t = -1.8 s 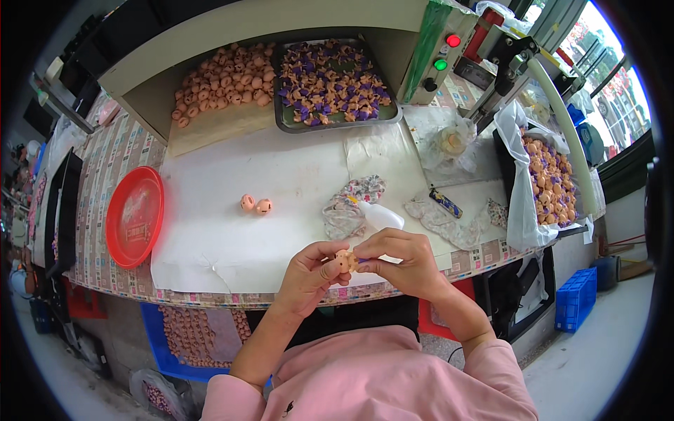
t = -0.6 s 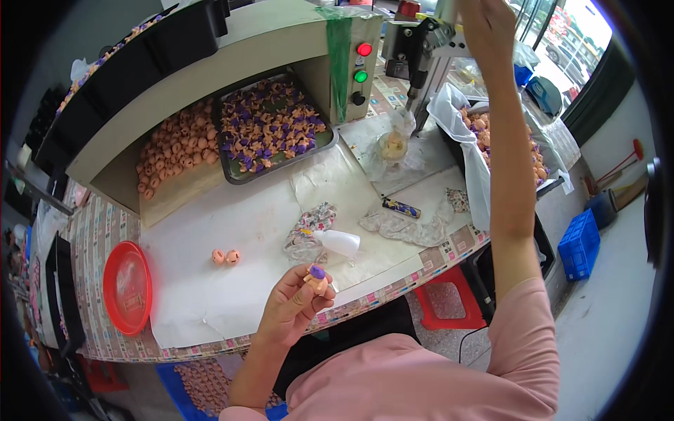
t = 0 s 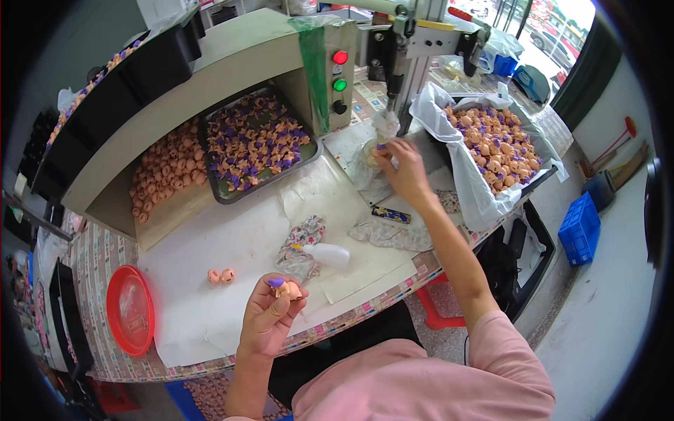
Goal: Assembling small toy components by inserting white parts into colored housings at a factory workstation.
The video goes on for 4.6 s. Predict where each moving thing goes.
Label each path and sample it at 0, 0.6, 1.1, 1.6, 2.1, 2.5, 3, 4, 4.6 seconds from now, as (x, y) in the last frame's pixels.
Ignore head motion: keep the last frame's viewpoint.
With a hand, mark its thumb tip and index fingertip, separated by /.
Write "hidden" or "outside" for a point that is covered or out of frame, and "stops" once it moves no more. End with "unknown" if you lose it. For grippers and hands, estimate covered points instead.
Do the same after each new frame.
white glue bottle with yellow tip: (329, 255) (329, 255) (329, 255) (329, 255) (329, 255) (329, 255) (322, 256) (341, 290) (345, 289)
cream press lever: (363, 4) (363, 4) (363, 4) (363, 4) (487, 39) (461, 87) stops
assembled peach and purple doll: (284, 288) (299, 231) (374, 150) (377, 153) (369, 153) stops
peach doll head: (227, 276) (227, 276) (227, 276) (227, 276) (227, 276) (227, 276) (225, 275) (293, 289) (295, 291)
left hand: (285, 300)/(282, 280) (317, 231)/(315, 219) (390, 150)/(381, 143) (387, 158)/(381, 148) (376, 161)/(371, 145) (263, 251)/(249, 229) (215, 296)/(210, 282) (272, 308)/(270, 292) (275, 309)/(270, 295)
right hand: (380, 161)/(387, 145) (498, 145)/(501, 132) (458, 207)/(456, 197) (435, 61)/(438, 36) (547, 16)/(520, 13) (424, 209)/(421, 190) (310, 280)/(303, 256) (306, 319)/(317, 295) (312, 312)/(322, 293)

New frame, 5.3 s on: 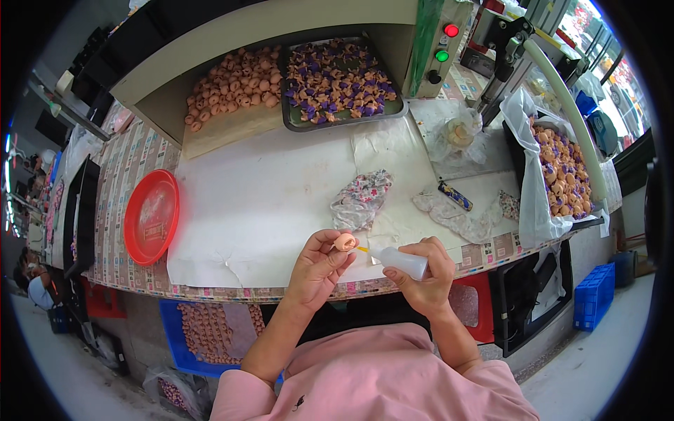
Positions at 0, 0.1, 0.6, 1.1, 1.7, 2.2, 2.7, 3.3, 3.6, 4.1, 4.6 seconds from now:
white glue bottle with yellow tip: (401, 262) (404, 262) (398, 233) (392, 204) stops
peach doll head: (345, 242) (345, 242) (342, 242) (310, 249) (304, 259) (305, 255) (325, 244) (351, 263) (356, 258) (368, 255) (361, 253)
purple and peach doll body: hidden hidden hidden hidden hidden hidden (328, 234) (358, 261) (362, 255) (379, 249) (374, 239)
left hand: (343, 253)/(337, 234) (343, 254)/(337, 234) (338, 254)/(332, 234) (296, 262)/(298, 240) (293, 274)/(294, 250) (295, 264)/(296, 241) (301, 249)/(311, 230) (341, 268)/(344, 252) (345, 261)/(351, 251) (362, 256)/(367, 249) (362, 255)/(366, 243)
right hand: (384, 271)/(405, 252) (388, 269)/(406, 251) (389, 240)/(406, 226) (368, 154)/(366, 142) (329, 110)/(325, 108) (342, 112)/(334, 110) (336, 247)/(323, 227) (362, 263)/(354, 246) (372, 260)/(359, 240) (387, 251)/(376, 235) (461, 199)/(456, 186)

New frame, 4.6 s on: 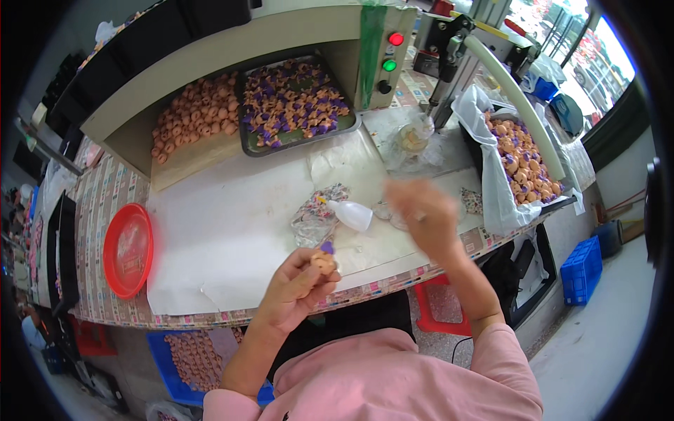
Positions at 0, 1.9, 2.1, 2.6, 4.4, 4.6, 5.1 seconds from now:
white glue bottle with yellow tip: (352, 215) (352, 215) (352, 215) (352, 215) (369, 242) (365, 254) (356, 259)
peach doll head: (323, 264) (428, 135) (434, 137) (432, 136) (400, 136) stops
purple and peach doll body: (326, 249) (430, 122) (433, 128) (432, 127) hidden hidden hidden
left hand: (316, 265)/(320, 254) (440, 132)/(431, 129) (445, 135)/(433, 126) (433, 138)/(430, 123) (261, 260)/(270, 242) (265, 261)/(276, 244) (264, 260)/(282, 248)
right hand: (405, 201)/(398, 190) (530, 188)/(530, 178) (524, 197)/(523, 187) (511, 57)/(518, 35) (318, 264)/(331, 240) (313, 272)/(332, 249) (307, 279)/(327, 252)

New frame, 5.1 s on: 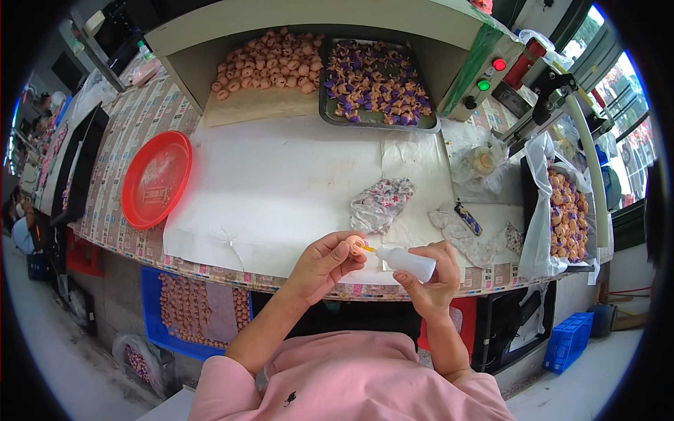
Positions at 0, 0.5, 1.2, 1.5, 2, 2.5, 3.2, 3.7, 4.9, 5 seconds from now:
white glue bottle with yellow tip: (409, 263) (415, 265) (413, 268) (415, 270) (411, 225) (409, 217) stops
cream press lever: (592, 156) (592, 156) (592, 156) (592, 156) (592, 156) (592, 156) (592, 156) (592, 156) (583, 75) (584, 71)
peach doll head: (355, 245) (357, 246) (360, 245) (360, 246) (357, 245) (353, 248) (346, 246) (386, 261) (412, 270) (407, 270)
purple and peach doll body: hidden hidden hidden hidden hidden hidden (389, 180) (402, 263) (418, 255) (411, 255)
left hand: (343, 243)/(360, 235) (347, 244)/(359, 234) (351, 248)/(361, 232) (352, 249)/(362, 233) (347, 248)/(359, 232) (339, 249)/(354, 233) (334, 248)/(347, 231) (380, 264)/(389, 250) (407, 270)/(408, 257) (403, 269)/(403, 255)
right hand: (391, 276)/(414, 253) (399, 274)/(422, 256) (401, 276)/(420, 261) (403, 279)/(423, 261) (410, 232)/(426, 223) (410, 115)/(405, 107) (387, 185)/(383, 171) (405, 271)/(403, 253) (619, 82)/(611, 64) (616, 91)/(608, 76)

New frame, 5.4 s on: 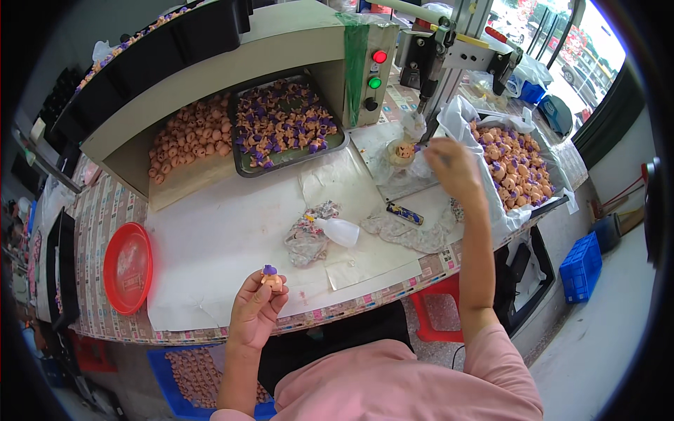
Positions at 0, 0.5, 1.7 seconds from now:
peach doll head: (402, 153) (415, 171) hidden
peach doll head: (272, 283) (311, 273) (388, 236)
purple and peach doll body: (270, 272) (309, 260) (383, 221)
left hand: (267, 287)/(270, 272) (303, 276)/(308, 260) (385, 237)/(383, 225)
right hand: (431, 156)/(428, 149) (427, 181)/(434, 174) (532, 152)/(539, 146)

